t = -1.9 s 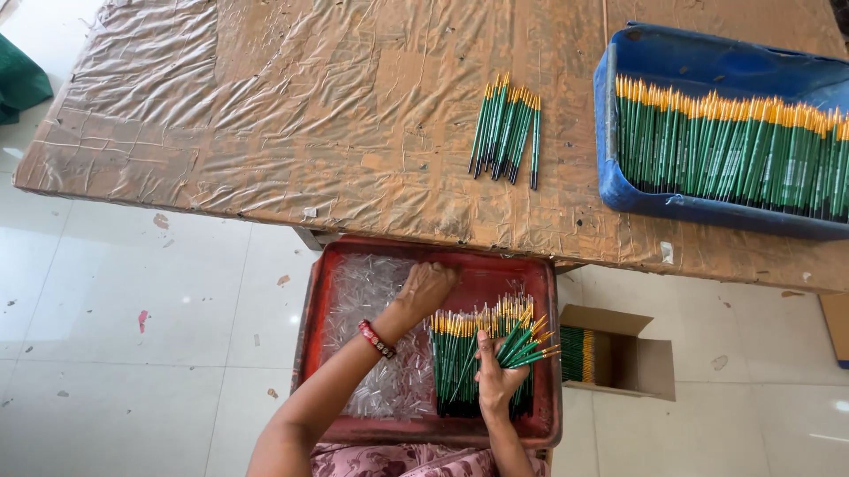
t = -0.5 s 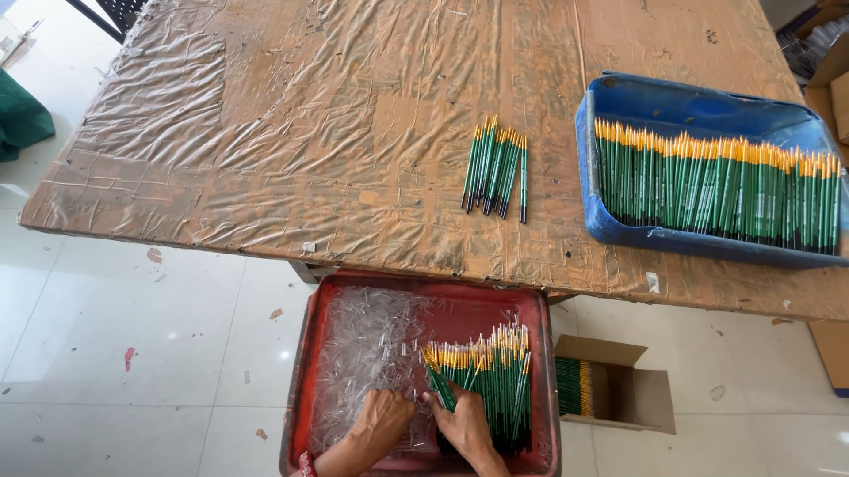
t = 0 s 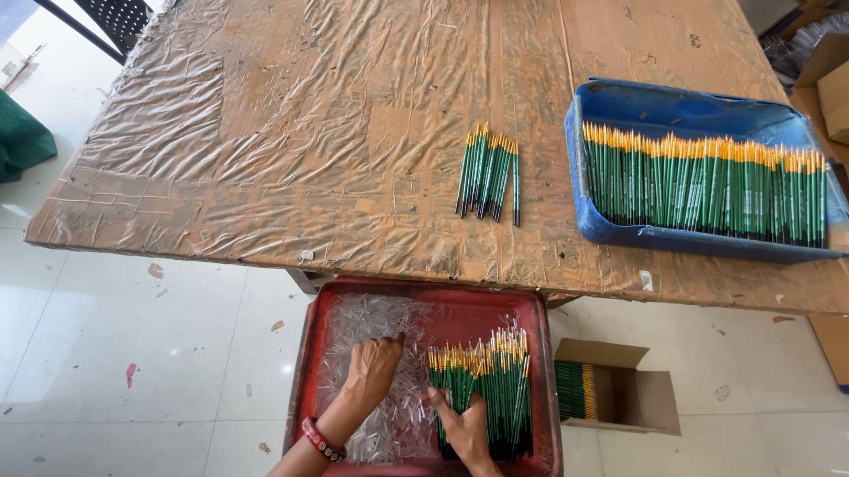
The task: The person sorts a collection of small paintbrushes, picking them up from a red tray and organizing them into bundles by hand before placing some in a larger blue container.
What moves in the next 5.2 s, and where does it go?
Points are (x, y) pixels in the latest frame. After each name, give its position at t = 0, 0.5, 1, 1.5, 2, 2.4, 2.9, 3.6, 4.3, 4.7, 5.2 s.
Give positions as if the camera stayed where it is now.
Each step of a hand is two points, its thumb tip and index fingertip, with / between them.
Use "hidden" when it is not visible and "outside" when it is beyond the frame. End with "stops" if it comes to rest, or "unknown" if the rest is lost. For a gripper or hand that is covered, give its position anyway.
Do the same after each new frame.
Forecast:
small bunch of green paintbrushes: (459, 387) (470, 385) (474, 386) (472, 380) (468, 388) (472, 383) (465, 384) (462, 389) (504, 382) (497, 382) (494, 393)
left hand: (384, 356)/(394, 341) (392, 351)/(397, 347) (397, 346)/(403, 347) (435, 372)/(439, 353) (441, 384)/(446, 368) (433, 372)/(446, 353) (444, 373)/(458, 354) (443, 377)/(453, 354) (444, 384)/(447, 368) (443, 350)/(451, 345) (438, 336)/(452, 335)
right hand: (432, 391)/(427, 402) (440, 388)/(448, 411) (445, 387)/(451, 414) (442, 389)/(450, 376) (435, 402)/(445, 372) (443, 387)/(450, 367) (440, 392)/(451, 367) (440, 388)/(449, 368) (473, 380)/(472, 382) (475, 387)/(466, 387) (463, 400)/(466, 395)

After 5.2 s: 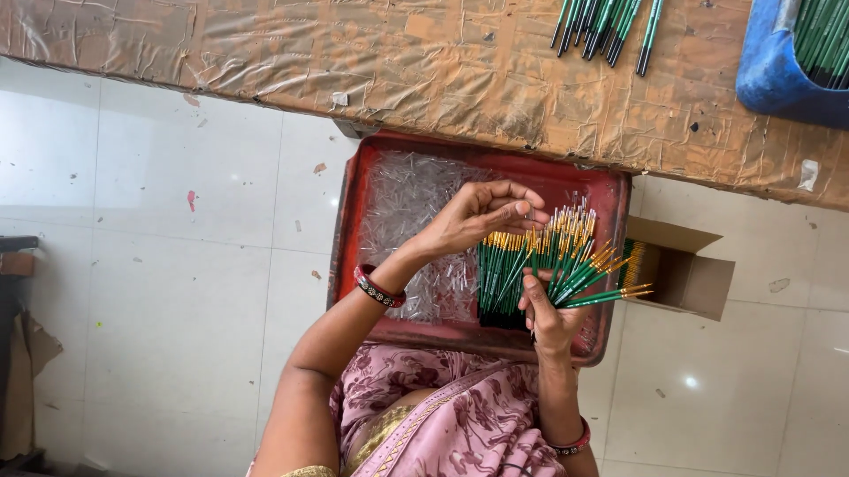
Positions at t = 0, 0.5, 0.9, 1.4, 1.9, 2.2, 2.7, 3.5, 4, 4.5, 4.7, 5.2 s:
small bunch of green paintbrushes: (570, 278) (563, 271) (563, 271) (540, 269) (561, 270) (560, 275) (539, 257) (539, 258) (558, 248) (564, 248) (564, 241) (554, 270)
left hand: (523, 206)/(540, 206) (503, 223)/(503, 207) (521, 215)/(538, 214) (519, 229)/(518, 223) (518, 222)/(527, 218) (519, 210)/(535, 210) (509, 229)/(511, 218) (450, 230)/(456, 229) (462, 216)/(463, 217) (462, 218)/(467, 221) (473, 225)/(469, 223) (511, 232)/(521, 227)
right hand: (531, 278)/(535, 273) (538, 260)/(536, 247) (530, 270)/(523, 268) (523, 261)/(522, 256) (539, 264)/(522, 263) (531, 273)/(520, 268) (522, 256)/(526, 250) (531, 263)/(515, 259) (549, 257)/(527, 249) (553, 258)/(533, 250) (553, 253)/(534, 250) (534, 271)/(522, 273)

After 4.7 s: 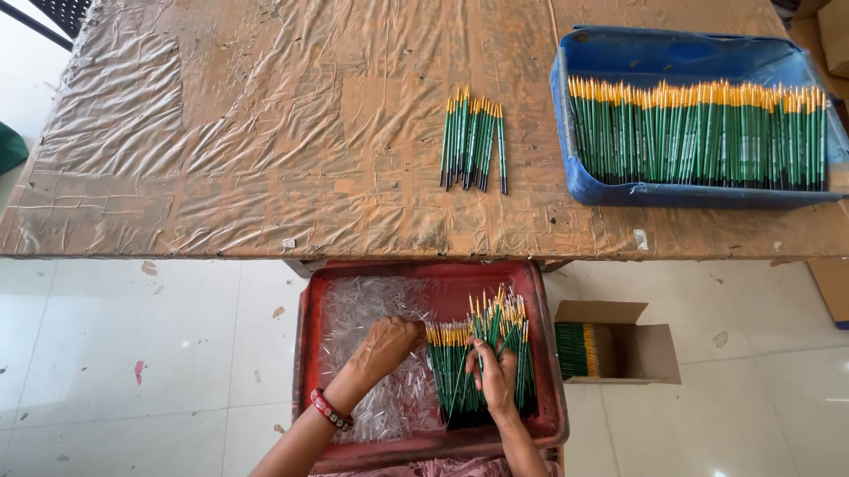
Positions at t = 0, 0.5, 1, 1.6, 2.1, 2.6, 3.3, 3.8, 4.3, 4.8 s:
small bunch of green paintbrushes: (488, 329) (483, 353) (477, 367) (482, 346) (479, 369) (468, 340) (471, 371) (459, 352) (465, 361) (465, 368)
left hand: (413, 336)/(410, 335) (438, 329)/(447, 324) (432, 315)/(447, 313) (435, 335)/(436, 327) (433, 320)/(448, 319) (428, 333)/(430, 322) (427, 315)/(441, 311) (427, 329)/(424, 317) (428, 320)/(441, 314) (435, 325)/(439, 324)
right hand: (482, 341)/(468, 343) (468, 358)/(460, 364) (461, 372)/(454, 374) (471, 352)/(461, 345) (456, 372)/(459, 371) (451, 348)/(453, 341) (454, 374)/(443, 375) (448, 356)/(453, 353) (456, 372)/(449, 371) (451, 371)/(442, 367)

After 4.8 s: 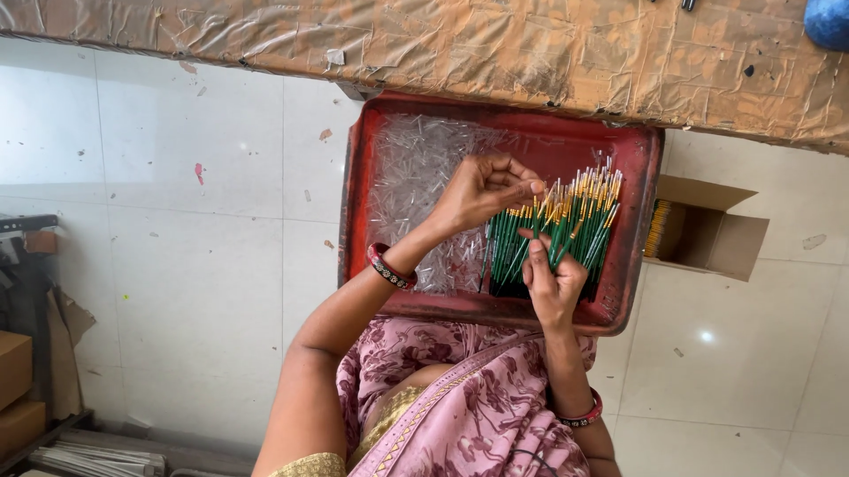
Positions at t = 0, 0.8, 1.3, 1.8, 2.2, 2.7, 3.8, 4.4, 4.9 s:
small bunch of green paintbrushes: (554, 241) (558, 234) (550, 238) (596, 222) (540, 218) (535, 225) (558, 216) (551, 228) (551, 229)
left hand: (533, 183)/(536, 180) (538, 183)/(555, 177) (540, 194)/(534, 196) (479, 177)/(475, 166) (500, 158)/(499, 149) (493, 157)/(497, 154) (531, 209)/(541, 209) (520, 214)/(537, 188) (523, 219)/(538, 183)
right hand: (537, 241)/(525, 232) (544, 238)/(531, 237) (536, 235)/(521, 230) (584, 212)/(584, 197) (532, 219)/(516, 217) (527, 229)/(523, 230) (526, 217)/(539, 192) (517, 226)/(524, 201) (521, 231)/(532, 203)

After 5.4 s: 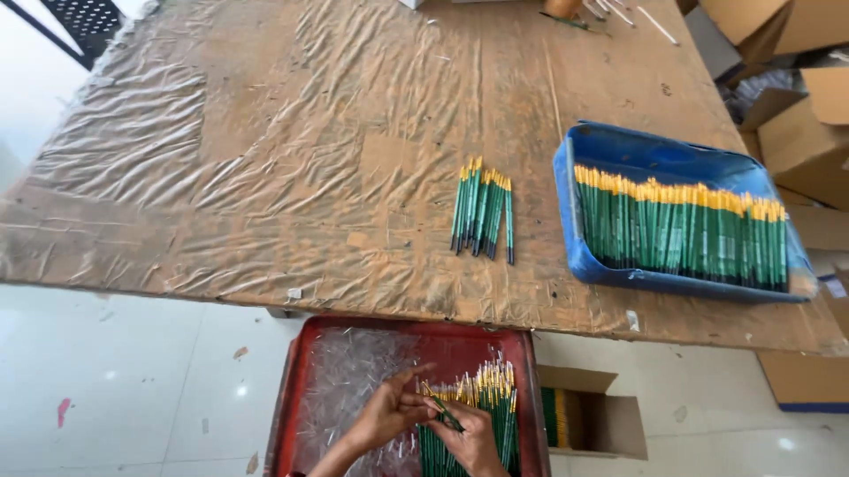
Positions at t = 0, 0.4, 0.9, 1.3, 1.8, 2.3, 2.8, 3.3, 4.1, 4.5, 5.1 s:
small bunch of green paintbrushes: (447, 417) (455, 421) (470, 395) (457, 402) (471, 388) (462, 404) (466, 412) (455, 406) hidden hidden hidden
left hand: (431, 410)/(432, 363) (433, 414)/(442, 391) (409, 403)/(404, 398) (408, 420)/(404, 406) (415, 428)/(413, 417) (440, 356)/(452, 349) (442, 369)/(442, 367) (440, 368)/(449, 362) (444, 381)/(435, 378) (434, 437)/(413, 428) (465, 461)/(459, 401)
right hand: (427, 421)/(430, 395) (429, 423)/(434, 398) (474, 399)/(455, 394) (462, 406)/(444, 406) (471, 393)/(457, 388) (459, 407)/(446, 408) (451, 405)/(445, 398) (455, 409)/(444, 407) (443, 419)/(452, 397) (458, 431)/(501, 402) (452, 472)/(462, 426)

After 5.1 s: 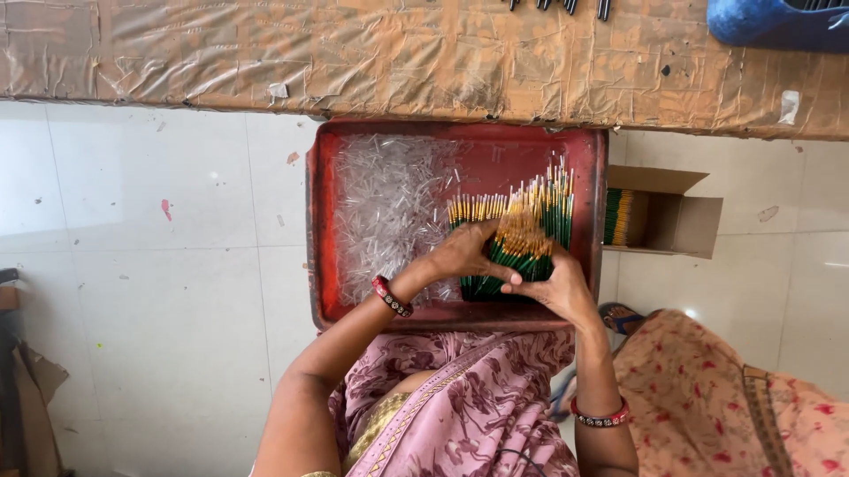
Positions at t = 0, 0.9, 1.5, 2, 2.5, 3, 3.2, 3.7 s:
thick bundle of capped green paintbrushes: (520, 249) (618, 266) outside outside outside (497, 103) (523, 149) hidden
left hand: (518, 281)/(518, 218) (550, 257)/(548, 209) (785, 71)/outside outside outside (537, 120)/(566, 36) (525, 198)/(590, 101) outside
right hand: (503, 289)/(519, 244) (584, 279)/(596, 231) outside (495, 16)/outside (479, 41)/outside (468, 236)/(470, 238) (449, 262)/(450, 251) (227, 189)/(172, 200)

